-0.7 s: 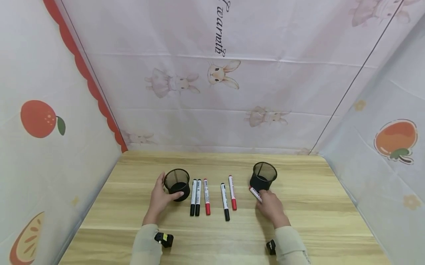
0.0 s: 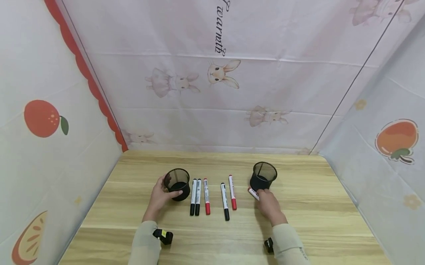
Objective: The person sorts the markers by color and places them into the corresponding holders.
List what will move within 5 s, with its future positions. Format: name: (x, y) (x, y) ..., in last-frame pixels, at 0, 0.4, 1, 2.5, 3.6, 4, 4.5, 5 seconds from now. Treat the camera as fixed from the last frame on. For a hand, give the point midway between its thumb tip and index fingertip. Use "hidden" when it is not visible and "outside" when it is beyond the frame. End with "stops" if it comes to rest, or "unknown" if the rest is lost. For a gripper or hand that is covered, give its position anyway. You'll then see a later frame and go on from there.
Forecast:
red-capped white marker: (256, 196) (256, 195) (251, 192) (230, 181) (214, 177) (206, 177) (202, 177) (202, 175)
right hand: (256, 198) (254, 196) (248, 191) (227, 180) (212, 175) (204, 175) stops

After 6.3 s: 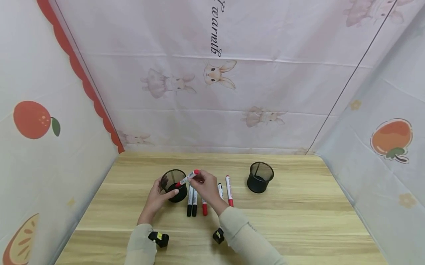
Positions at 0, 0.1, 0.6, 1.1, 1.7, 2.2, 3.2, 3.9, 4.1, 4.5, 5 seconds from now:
red-capped white marker: (187, 179) (186, 179) (184, 181) (180, 182) stops
red-capped white marker: (204, 202) (204, 202) (204, 202) (204, 202) (204, 202) (204, 202) (203, 197) (204, 195) (205, 196) (205, 194) (203, 189)
right hand: (188, 178) (186, 178) (184, 180) (182, 180) (185, 182) (189, 186) (196, 191) (198, 192) (199, 193) (199, 189) (198, 184)

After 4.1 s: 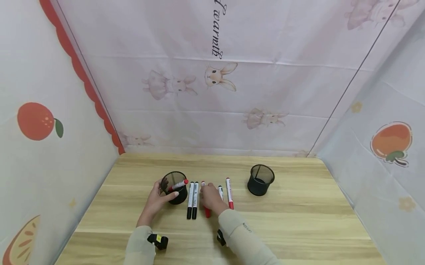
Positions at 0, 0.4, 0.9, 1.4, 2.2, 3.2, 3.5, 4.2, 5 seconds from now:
red-capped white marker: (206, 199) (206, 197) (205, 192) (203, 190) (202, 187) (198, 176) (196, 174) (189, 179) (182, 182)
right hand: (199, 195) (199, 192) (198, 186) (199, 182) (202, 181) (199, 172) (197, 172) (192, 176) (185, 180)

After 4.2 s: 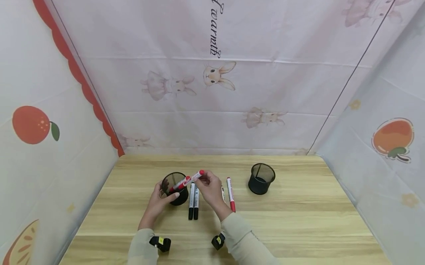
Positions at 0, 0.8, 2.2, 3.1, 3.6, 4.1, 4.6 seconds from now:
red-capped white marker: (190, 180) (183, 183) stops
right hand: (193, 177) (186, 181) (190, 184) (204, 188) (213, 189) (221, 189) (223, 190)

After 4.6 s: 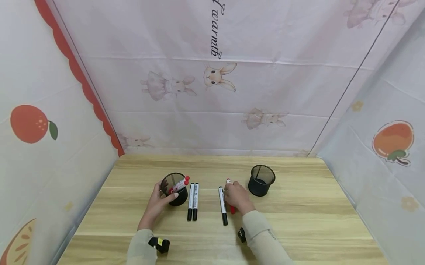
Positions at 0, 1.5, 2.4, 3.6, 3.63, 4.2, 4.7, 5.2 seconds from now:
red-capped white marker: (231, 196) (222, 188) (216, 190) (200, 182) (200, 182) (198, 180) stops
right hand: (223, 192) (218, 181) (212, 182) (202, 179) stops

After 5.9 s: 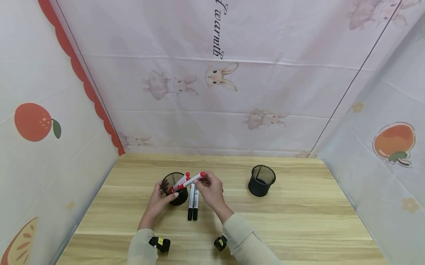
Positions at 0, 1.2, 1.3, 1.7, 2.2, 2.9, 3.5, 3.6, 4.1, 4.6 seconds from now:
red-capped white marker: (191, 180) (184, 185) (183, 184) (181, 186) stops
left hand: (169, 186) (168, 186) (169, 186) (169, 186) (169, 186) (167, 188) (165, 193) (165, 193) (165, 198) (169, 201)
right hand: (194, 178) (185, 183) (185, 183) (184, 183) (185, 184) (188, 190) (202, 190) (204, 190) (210, 191) (217, 191)

